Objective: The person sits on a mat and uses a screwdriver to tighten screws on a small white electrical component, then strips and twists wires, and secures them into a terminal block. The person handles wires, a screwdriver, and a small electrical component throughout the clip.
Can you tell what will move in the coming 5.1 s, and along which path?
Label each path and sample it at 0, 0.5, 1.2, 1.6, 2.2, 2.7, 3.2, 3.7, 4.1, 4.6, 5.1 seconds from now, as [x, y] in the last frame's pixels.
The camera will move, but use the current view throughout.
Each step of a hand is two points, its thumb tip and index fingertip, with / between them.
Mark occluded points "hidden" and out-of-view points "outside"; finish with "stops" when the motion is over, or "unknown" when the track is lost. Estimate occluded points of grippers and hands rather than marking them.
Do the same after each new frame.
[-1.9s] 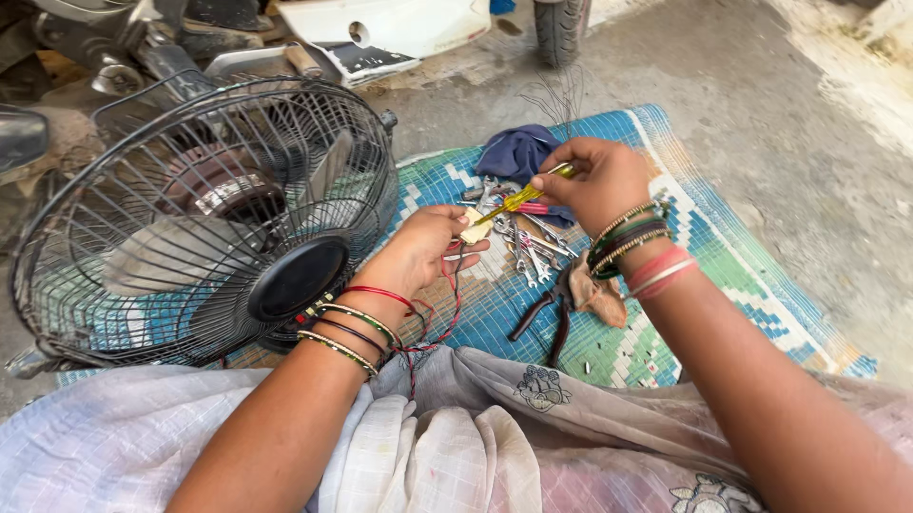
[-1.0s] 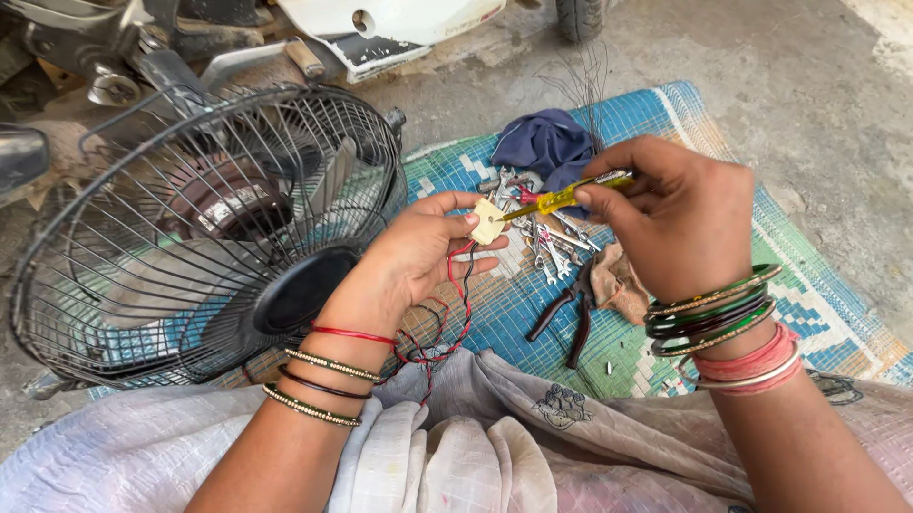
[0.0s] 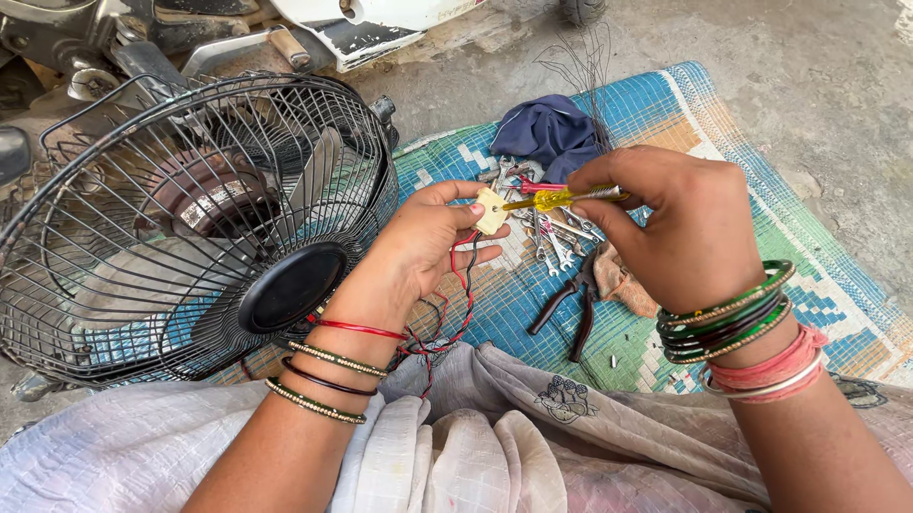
yellow screwdriver: [559, 198] [547, 206] [535, 210] [525, 217] [544, 212] [567, 192] [566, 198] [554, 202] [549, 208] stops
right hand: [576, 207]/[578, 183] [557, 212]/[564, 201] [546, 229]/[538, 198] [559, 238]/[523, 214] [554, 214]/[556, 202] [581, 203]/[575, 177] [578, 209]/[572, 185] [581, 207]/[558, 189] [555, 218]/[552, 195] [554, 227]/[550, 210] [548, 212]/[561, 193]

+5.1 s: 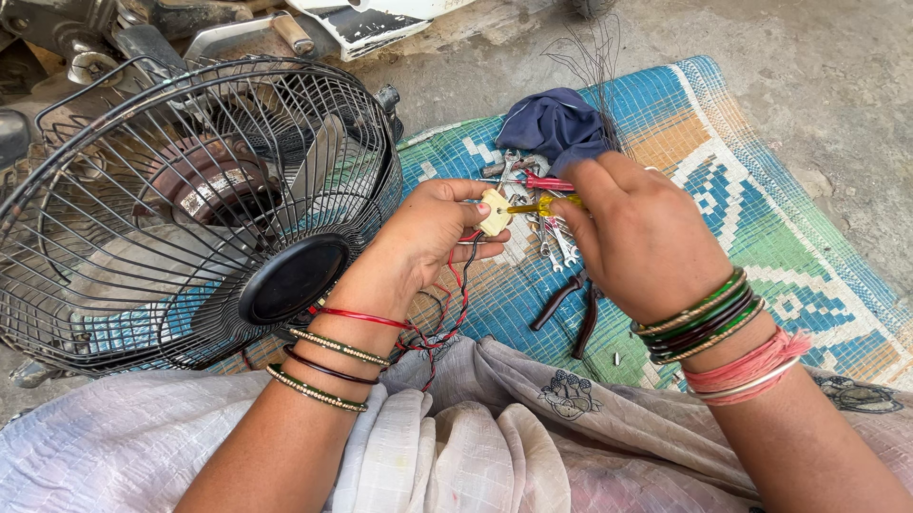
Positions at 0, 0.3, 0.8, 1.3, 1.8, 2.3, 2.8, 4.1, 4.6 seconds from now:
yellow screwdriver: [553, 207] [532, 211] [541, 208] [543, 214] [544, 220] [550, 213] stops
right hand: [557, 206]/[570, 187] [554, 220]/[535, 216] [564, 216]/[545, 206] [566, 216]/[539, 205] [558, 226]/[534, 211] [550, 236]/[541, 197] [545, 236]/[554, 185] [553, 234]/[549, 201] [553, 230]/[550, 212]

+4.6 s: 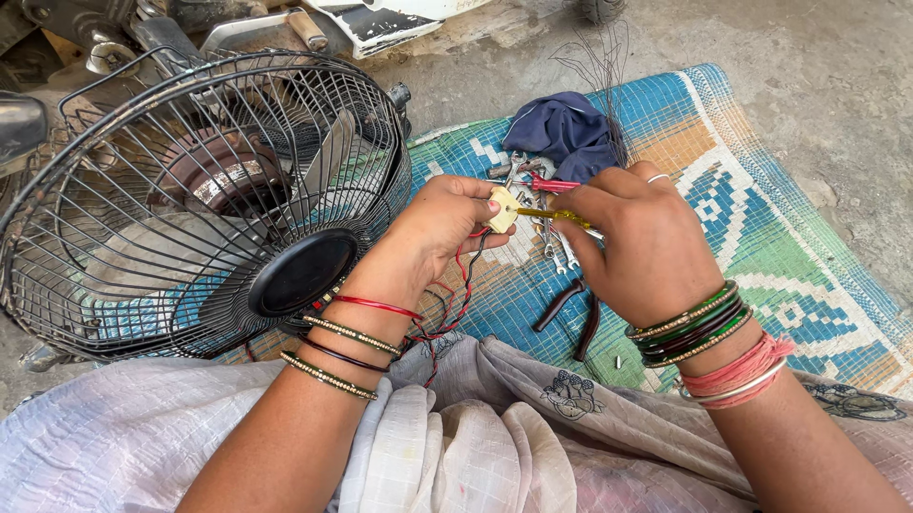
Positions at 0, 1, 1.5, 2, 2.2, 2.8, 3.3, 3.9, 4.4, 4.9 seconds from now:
yellow screwdriver: [566, 217] [572, 225] [573, 226] [576, 221] [570, 219] [572, 216] stops
right hand: [564, 229]/[561, 212] [557, 230]/[570, 203] [561, 229]/[578, 203] [565, 222]/[584, 210] [582, 224]/[565, 216] [564, 235]/[566, 204] [563, 232]/[570, 205] [565, 219]/[589, 203] [570, 218]/[578, 208] [576, 219]/[582, 208]

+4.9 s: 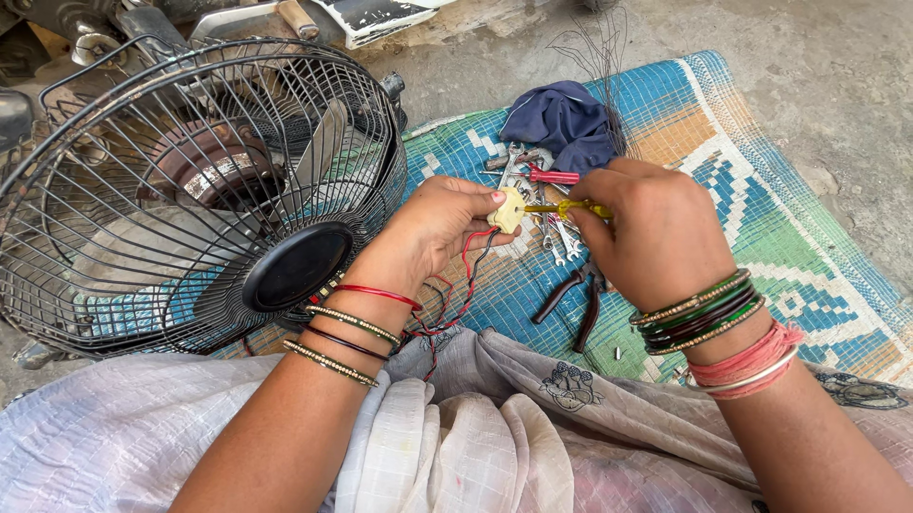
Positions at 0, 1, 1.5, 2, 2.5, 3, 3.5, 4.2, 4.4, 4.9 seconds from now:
yellow screwdriver: [576, 208] [573, 201] [577, 194] [582, 190] [585, 171] [552, 184] [557, 192] [551, 194] [560, 192] [536, 238]
cream plug casing half: [508, 211] [500, 199] [498, 199] [499, 197] [491, 197] [497, 205] [514, 213] [524, 196] [533, 190] [520, 242]
cream plug casing half: hidden hidden hidden hidden hidden hidden [501, 222] [497, 211] [491, 210] [468, 215]
red and black wire cord: [469, 294] [467, 292] [468, 287] [468, 283] [465, 286] [466, 290] [469, 293] [462, 293] [460, 291] [443, 291]
left hand: [501, 196]/[507, 203] [495, 183]/[504, 194] [489, 183]/[502, 194] [486, 183]/[499, 194] [477, 185]/[490, 191] [485, 191]/[498, 199] [498, 197]/[507, 206] [491, 197]/[503, 208] [486, 196]/[498, 206] [461, 201]/[469, 208]
right hand: [574, 212]/[580, 201] [577, 211]/[570, 186] [584, 205]/[585, 182] [590, 202]/[596, 174] [607, 181]/[609, 166] [571, 179]/[540, 173] [509, 230]/[532, 186] [517, 226]/[532, 191] [527, 216]/[541, 189] [514, 260]/[533, 241]

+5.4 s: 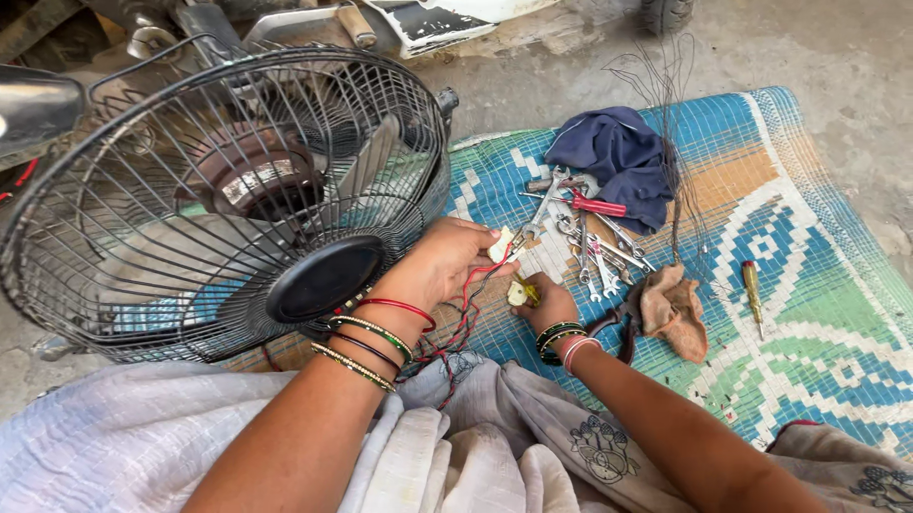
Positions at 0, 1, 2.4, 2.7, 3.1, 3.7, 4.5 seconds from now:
yellow screwdriver: [528, 291] [517, 239] [526, 257] [526, 250] [522, 266] [521, 268] [536, 221]
cream plug casing half: [501, 245] [499, 262] [508, 273] [498, 263] [489, 276] [525, 248] [525, 248]
left hand: [497, 233]/[496, 239] [497, 245]/[496, 253] [497, 274]/[498, 276] [480, 262]/[483, 265] [475, 274]/[474, 278] [494, 284]/[493, 283] [505, 229]/[507, 235]
right hand: [514, 313]/[528, 287] [508, 248]/[507, 249] [511, 266]/[516, 264] [510, 262]/[516, 262] [508, 269]/[507, 271] [508, 275]/[503, 273] [534, 230]/[535, 239]

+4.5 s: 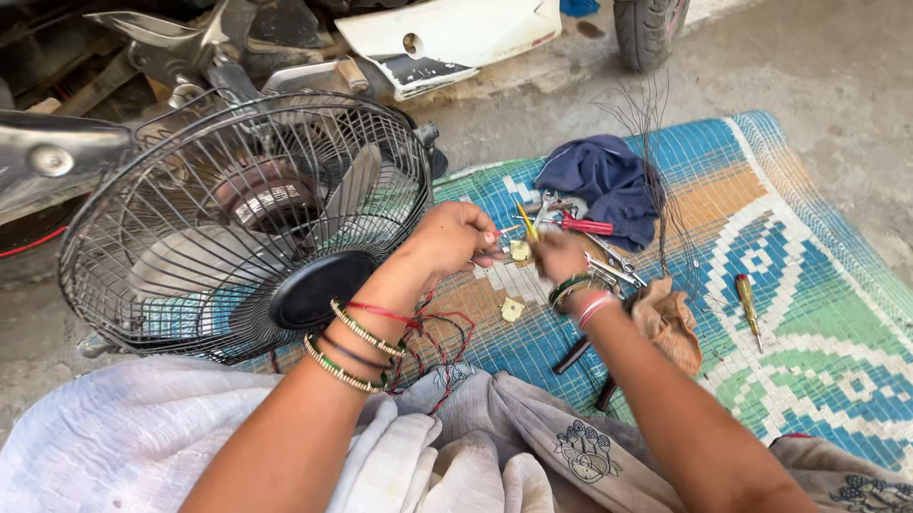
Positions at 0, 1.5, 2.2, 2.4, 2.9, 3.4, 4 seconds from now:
yellow screwdriver: [531, 231] [544, 145] [570, 179] [570, 177] [570, 178] [556, 183] [550, 178]
red and black wire cord: [445, 322] [456, 305] [456, 302] [456, 301] [455, 302] stops
left hand: [492, 234]/[495, 240] [497, 194]/[504, 197] [486, 191]/[493, 194] [485, 191]/[494, 194] [484, 190]/[493, 193] [479, 194]/[488, 197] [479, 195]/[482, 202]
right hand: [529, 239]/[531, 249] [548, 166]/[544, 135] [578, 196]/[579, 165] [584, 194]/[581, 164] [582, 194]/[582, 164] [563, 194]/[572, 168] [556, 189]/[546, 165]

